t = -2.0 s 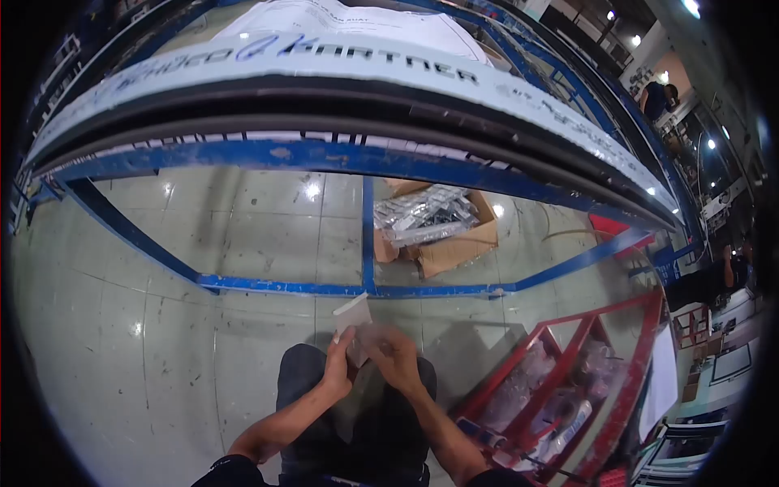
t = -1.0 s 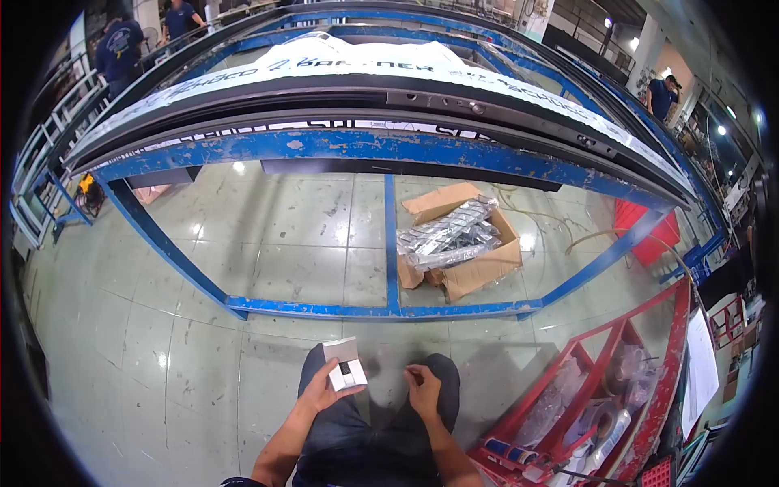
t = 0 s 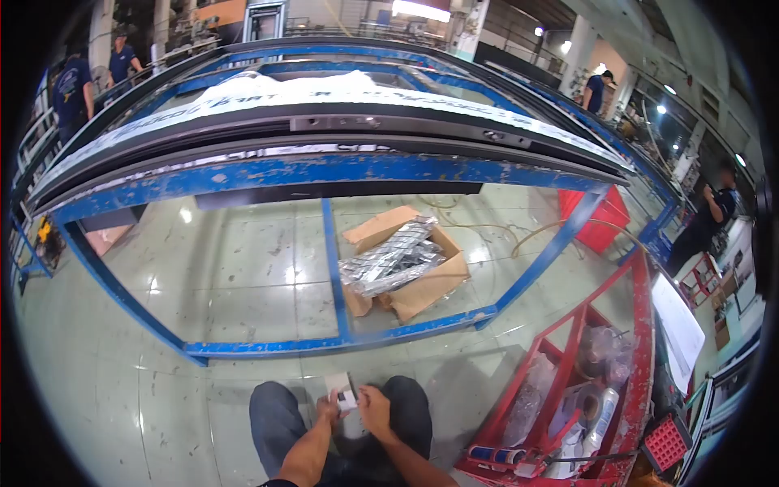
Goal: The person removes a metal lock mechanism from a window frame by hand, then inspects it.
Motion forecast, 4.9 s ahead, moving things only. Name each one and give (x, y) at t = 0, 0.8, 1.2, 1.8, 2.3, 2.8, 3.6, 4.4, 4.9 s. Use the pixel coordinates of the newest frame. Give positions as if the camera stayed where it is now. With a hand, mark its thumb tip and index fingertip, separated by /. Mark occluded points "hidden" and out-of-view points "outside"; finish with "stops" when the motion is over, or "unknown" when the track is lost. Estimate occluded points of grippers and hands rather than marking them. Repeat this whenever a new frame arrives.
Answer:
small silver screw: hidden hidden hidden (550, 184) (526, 146) hidden hidden (313, 134) (297, 129)
left hand: (336, 388)/(330, 392) (213, 231)/(210, 198) (280, 106)/(255, 95) (294, 127)/(255, 93) (288, 128)/(244, 95) (294, 124)/(243, 101) (263, 128)/(245, 90) (263, 132)/(242, 97) (263, 133)/(238, 113)
right hand: (362, 393)/(362, 387) (363, 388)/(367, 386) (370, 380)/(372, 377) (548, 207)/(558, 198) (529, 155)/(533, 149) (527, 149)/(530, 144) (539, 147)/(548, 155) (334, 143)/(338, 134) (309, 134)/(321, 117)

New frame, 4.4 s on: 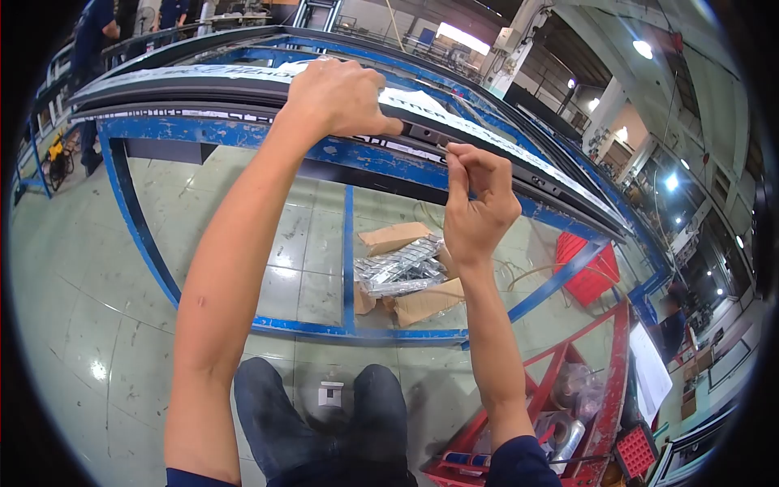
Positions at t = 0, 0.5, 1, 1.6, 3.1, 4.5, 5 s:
small silver screw: (443, 146) (427, 137) (422, 136) (425, 136) (431, 136) hidden hidden
left hand: (388, 127)/(366, 90) (390, 128)/(362, 102) (389, 128)/(355, 107) (385, 123)/(362, 96) (385, 127)/(370, 91) unknown
right hand: (456, 158)/(464, 153) (434, 144)/(453, 137) (429, 146)/(451, 135) (426, 143)/(451, 144) (425, 141)/(455, 158) unknown

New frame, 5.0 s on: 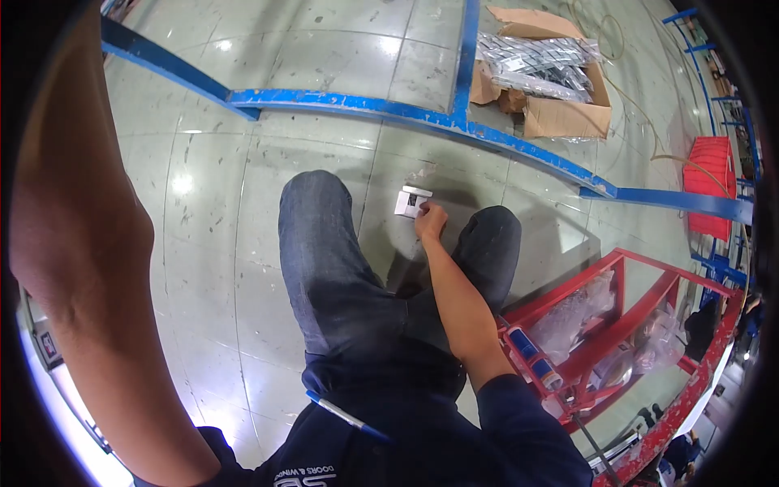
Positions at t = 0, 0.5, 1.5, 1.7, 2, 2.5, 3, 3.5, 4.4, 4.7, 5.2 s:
small white cardboard box: (411, 202) (411, 202) (398, 204) (389, 212) (389, 214) (396, 214) (403, 221) stops

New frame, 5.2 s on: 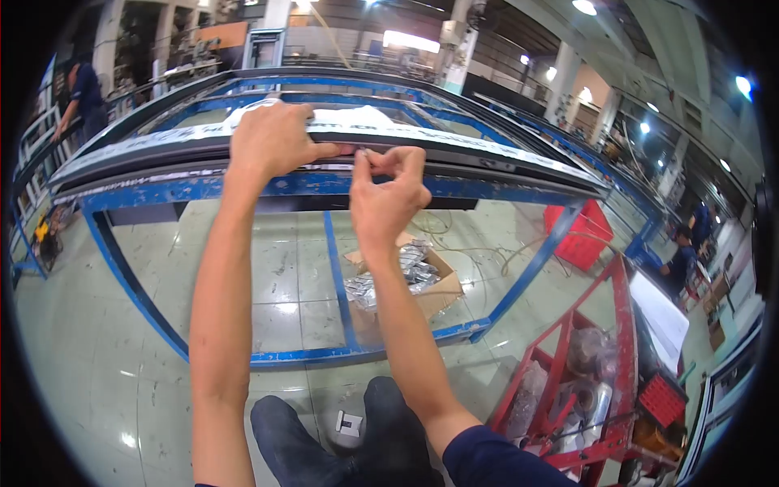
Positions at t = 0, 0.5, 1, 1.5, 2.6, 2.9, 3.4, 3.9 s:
small silver screw: (363, 151) (365, 150) (363, 152) (394, 202) hidden hidden hidden hidden
left hand: (339, 153)/(302, 123) (347, 151)/(307, 122) (321, 152)/(305, 121) (316, 152)/(305, 123) (359, 159)/(351, 164) (351, 150)/(345, 159) (359, 152)/(353, 159) (351, 150)/(351, 160)
right hand: (364, 155)/(383, 159) (366, 156)/(385, 159) (363, 154)/(382, 159) (389, 217)/(401, 219) (512, 170)/(510, 169) (513, 169)/(510, 170) (511, 170)/(505, 171) (538, 193)/(533, 193)

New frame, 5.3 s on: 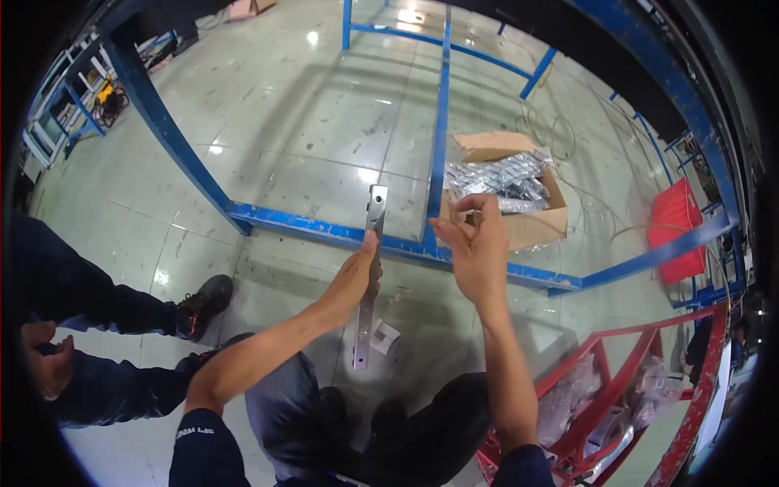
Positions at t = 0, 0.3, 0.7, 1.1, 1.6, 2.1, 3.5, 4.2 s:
long metal lock mechanism: (369, 276) (365, 316) (361, 312) (369, 329) (383, 349) (381, 346) hidden hidden
left hand: (367, 232)/(378, 270) (377, 277)/(378, 311) (377, 304)/(359, 306) (385, 303)/(376, 313) (399, 313)/(396, 332) (395, 305)/(402, 331) unknown
right hand: (445, 226)/(455, 218) (409, 275)/(413, 271) (425, 270)/(420, 258) (431, 273)/(432, 255) (428, 279)/(429, 260) (470, 257)/(471, 239) unknown

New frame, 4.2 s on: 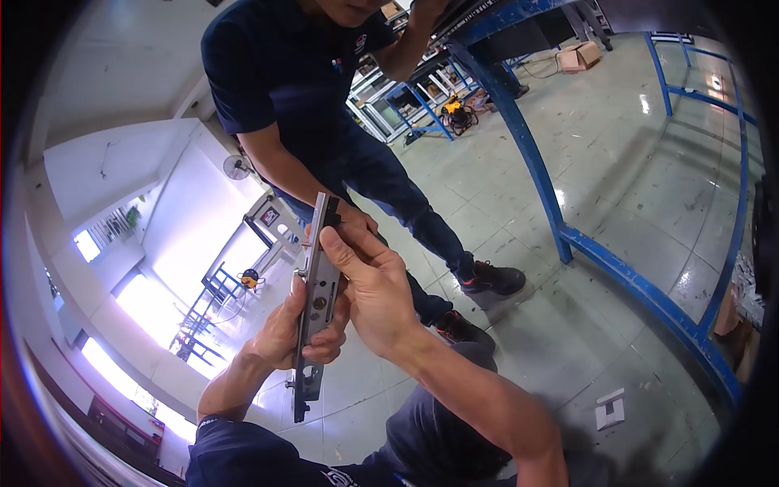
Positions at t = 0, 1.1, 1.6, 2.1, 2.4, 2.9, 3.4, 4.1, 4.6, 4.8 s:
long metal lock mechanism: (316, 304) (324, 312) (310, 310) (307, 303) (307, 306) (323, 301) (362, 279) (556, 265) (611, 357) (603, 355)
left hand: (286, 271)/(340, 318) (293, 285)/(327, 346) (273, 282)/(316, 346) (278, 279)/(318, 329) (277, 282)/(320, 329) (292, 276)/(329, 328) (370, 265)/(379, 294) (576, 255)/(575, 271) (618, 363)/(615, 367) (610, 360)/(609, 367)
right hand: (333, 236)/(318, 231) (340, 260)/(329, 251) (320, 250)/(303, 239) (323, 248)/(301, 239) (323, 251)/(302, 240) (338, 246)/(319, 235) (399, 225)/(400, 212) (621, 193)/(605, 178) (681, 301)/(661, 284) (667, 304)/(655, 290)

